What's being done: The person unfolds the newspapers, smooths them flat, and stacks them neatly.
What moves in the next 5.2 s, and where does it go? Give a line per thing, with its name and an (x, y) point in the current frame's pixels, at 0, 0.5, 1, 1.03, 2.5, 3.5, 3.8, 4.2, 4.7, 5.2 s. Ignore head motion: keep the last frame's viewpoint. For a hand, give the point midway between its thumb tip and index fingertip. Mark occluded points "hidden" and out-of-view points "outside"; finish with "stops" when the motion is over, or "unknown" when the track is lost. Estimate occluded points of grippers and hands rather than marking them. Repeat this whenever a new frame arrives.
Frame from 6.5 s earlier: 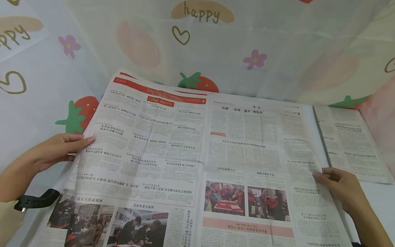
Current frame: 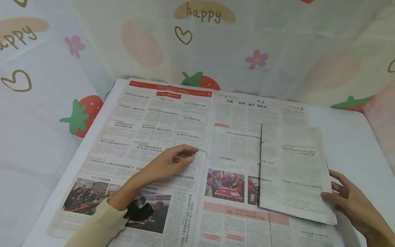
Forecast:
newspaper with red masthead: (294, 173) (272, 172) (241, 173) (239, 173) (225, 185) (226, 188) (226, 190) (238, 195) (246, 198) (248, 200)
left hand: (194, 153) (202, 156) (217, 159) (218, 160) (232, 179) (195, 173) (186, 173) (185, 180) (188, 184) (188, 176)
right hand: (309, 174) (287, 167) (259, 166) (258, 165) (230, 184) (257, 182) (269, 187) (287, 195) (300, 203) (303, 203)

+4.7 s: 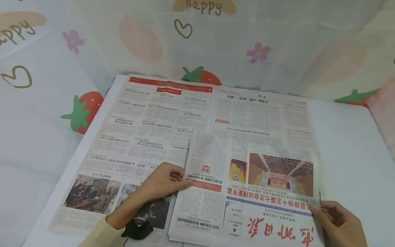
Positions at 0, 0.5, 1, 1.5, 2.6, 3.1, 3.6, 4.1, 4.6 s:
newspaper with red masthead: (248, 194) (250, 196) (251, 198) (250, 197) (244, 199) (245, 194) (249, 184) (245, 163) (242, 161)
left hand: (189, 180) (189, 173) (188, 169) (190, 169) (187, 174) (182, 163) (178, 154) (188, 146) (187, 129)
right hand: (303, 198) (306, 199) (309, 199) (308, 198) (302, 196) (296, 187) unknown

